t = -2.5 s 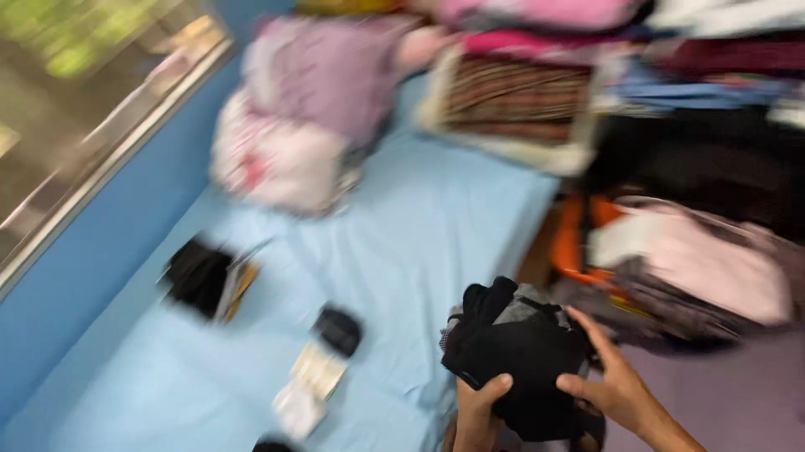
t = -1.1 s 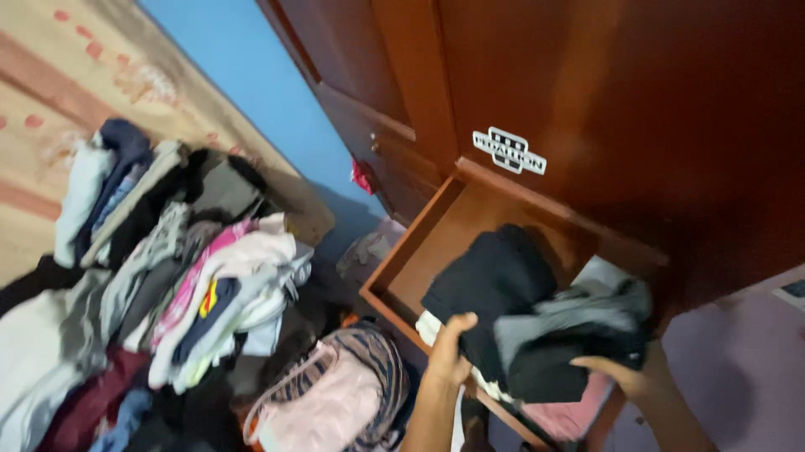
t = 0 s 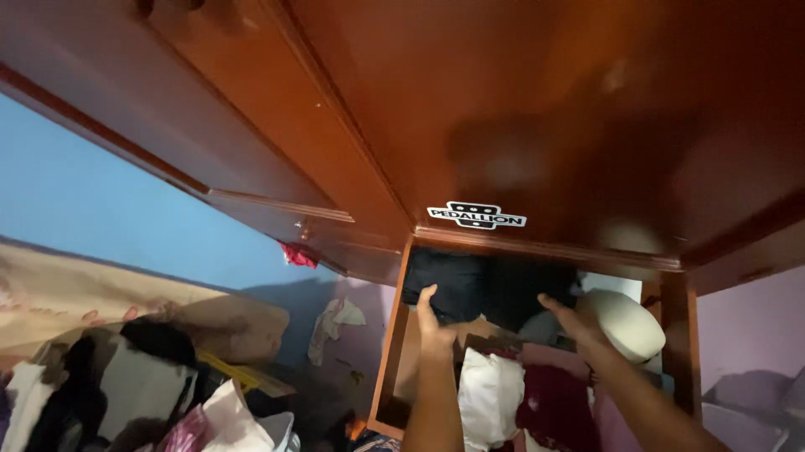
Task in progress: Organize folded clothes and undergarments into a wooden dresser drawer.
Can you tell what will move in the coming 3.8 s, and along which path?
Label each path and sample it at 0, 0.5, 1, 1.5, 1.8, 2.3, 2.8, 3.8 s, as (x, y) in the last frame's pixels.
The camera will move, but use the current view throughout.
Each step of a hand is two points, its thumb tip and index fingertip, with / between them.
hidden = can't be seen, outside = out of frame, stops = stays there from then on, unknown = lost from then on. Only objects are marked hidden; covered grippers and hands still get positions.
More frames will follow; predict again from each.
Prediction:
stack of black and gray folded garments: (491, 289) (493, 290) (490, 289) (484, 268) stops
left hand: (433, 286)/(443, 277) (467, 299)/(424, 291) (470, 308)/(430, 296) (469, 293)/(431, 287) (481, 332)/(440, 324) outside outside outside
right hand: (540, 294)/(572, 297) (527, 338)/(522, 292) (539, 350)/(549, 305) (543, 327)/(552, 285) (540, 349)/(541, 309) outside outside outside

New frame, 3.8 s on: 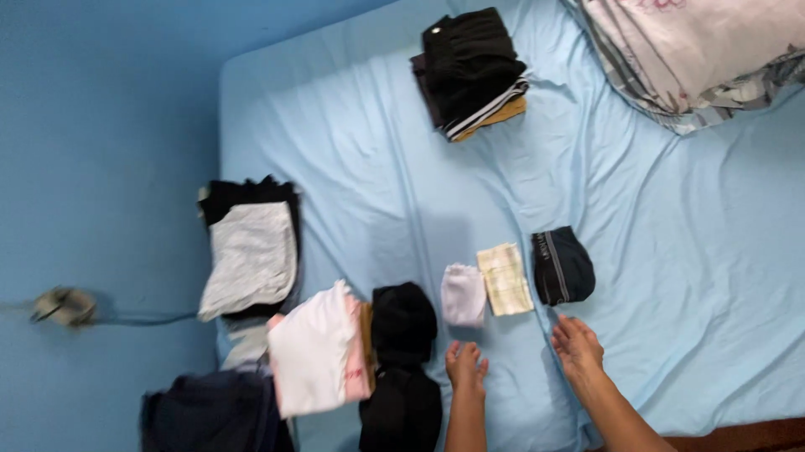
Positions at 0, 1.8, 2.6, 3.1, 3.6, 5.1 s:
small white folded underwear: (463, 295) outside hidden hidden hidden hidden
dark underwear with lettered waistband: (562, 265) outside hidden hidden hidden hidden
left hand: (474, 343)/(457, 338) outside unknown
right hand: (559, 317)/(566, 316) outside unknown

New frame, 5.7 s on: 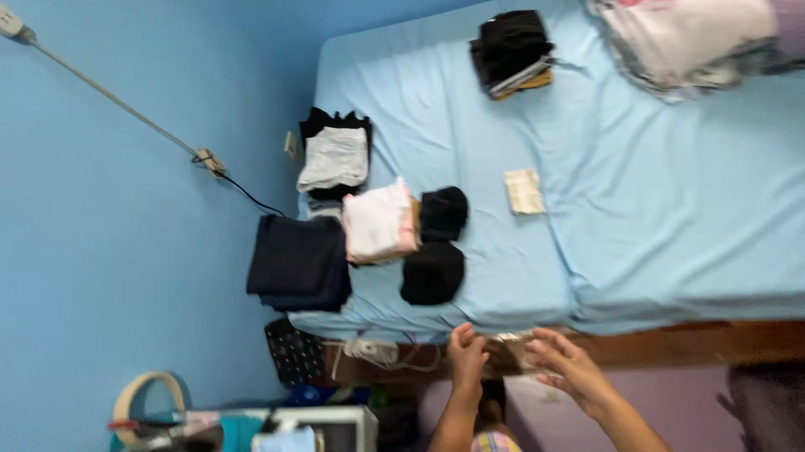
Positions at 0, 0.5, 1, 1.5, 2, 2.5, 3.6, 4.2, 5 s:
black folded bra: (433, 272) (437, 275) (449, 268) (654, 303) outside outside outside outside outside
left hand: (481, 339)/(470, 324) (411, 275)/(403, 280) (435, 267)/(439, 272) (647, 283)/(646, 278) outside outside unknown
right hand: (537, 345)/(533, 334) (452, 273)/(476, 281) (461, 263)/(466, 264) (674, 331)/(676, 310) outside outside outside outside outside

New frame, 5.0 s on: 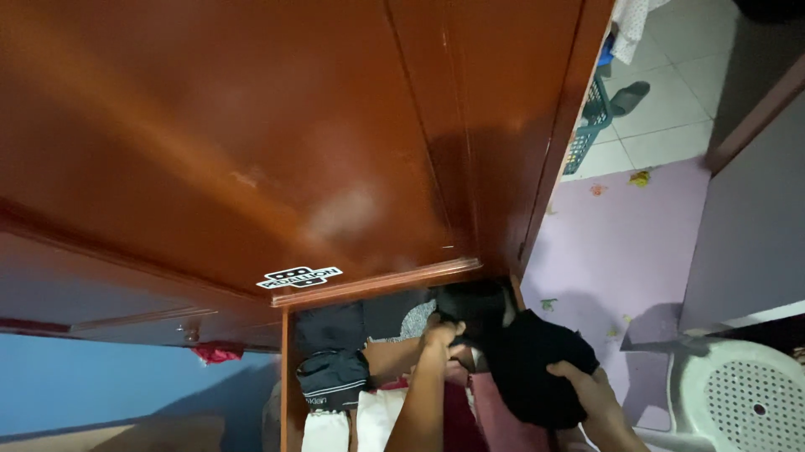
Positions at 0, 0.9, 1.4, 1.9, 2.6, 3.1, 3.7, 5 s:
black folded bra: (541, 369) (462, 323) (472, 324) (469, 326) (466, 308) stops
left hand: (467, 328)/(450, 311) (428, 328)/(416, 310) (441, 321)/(426, 320) (484, 358)/(439, 302) (471, 348)/(456, 319) (411, 421)/(378, 410) outside outside
right hand: (553, 365)/(568, 365) (472, 344)/(497, 324) (476, 370)/(467, 325) (484, 333)/(465, 290) (476, 350)/(467, 306) (477, 382)/(451, 349) outside outside

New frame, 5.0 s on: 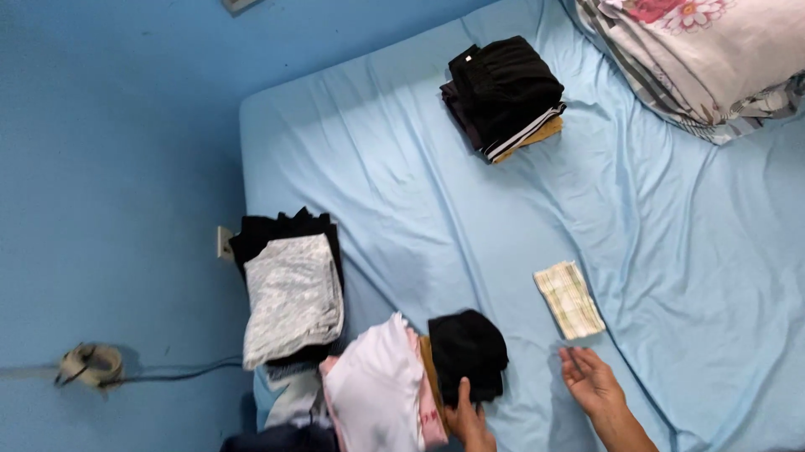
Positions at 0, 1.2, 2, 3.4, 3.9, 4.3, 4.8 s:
small black folded garment: (468, 355) outside hidden hidden hidden hidden hidden
cream plaid folded cloth: (569, 300) outside hidden hidden hidden hidden hidden
left hand: (464, 382)/(447, 392) outside unknown
right hand: (575, 349)/(578, 347) outside unknown

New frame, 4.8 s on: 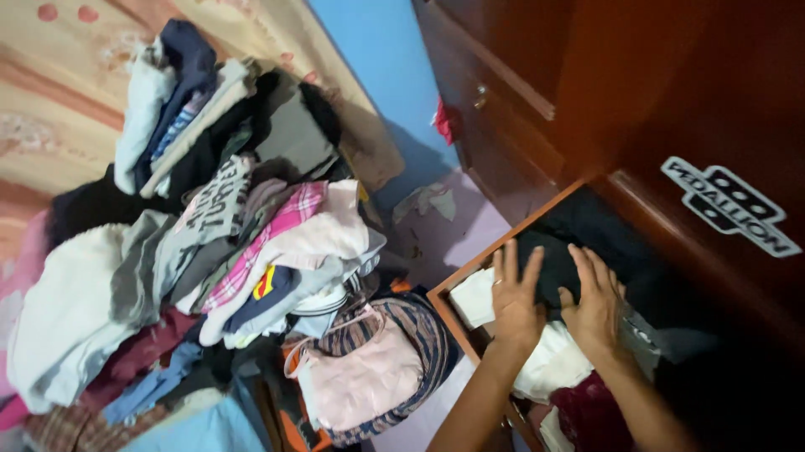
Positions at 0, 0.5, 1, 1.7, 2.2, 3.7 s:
wooden dresser drawer: (616, 358) (616, 358) (616, 358) (616, 358) (610, 379) (671, 330)
left hand: (536, 306)/(534, 245) (553, 305)/(547, 246) (571, 339)/(553, 271) (545, 434)/(569, 359) (483, 406)/(514, 404) (594, 350)/(580, 339)
right hand: (561, 292)/(574, 244) (580, 284)/(568, 258) (590, 360)/(597, 317) (559, 423)/(590, 385) outside/(541, 440) (636, 420)/(642, 436)

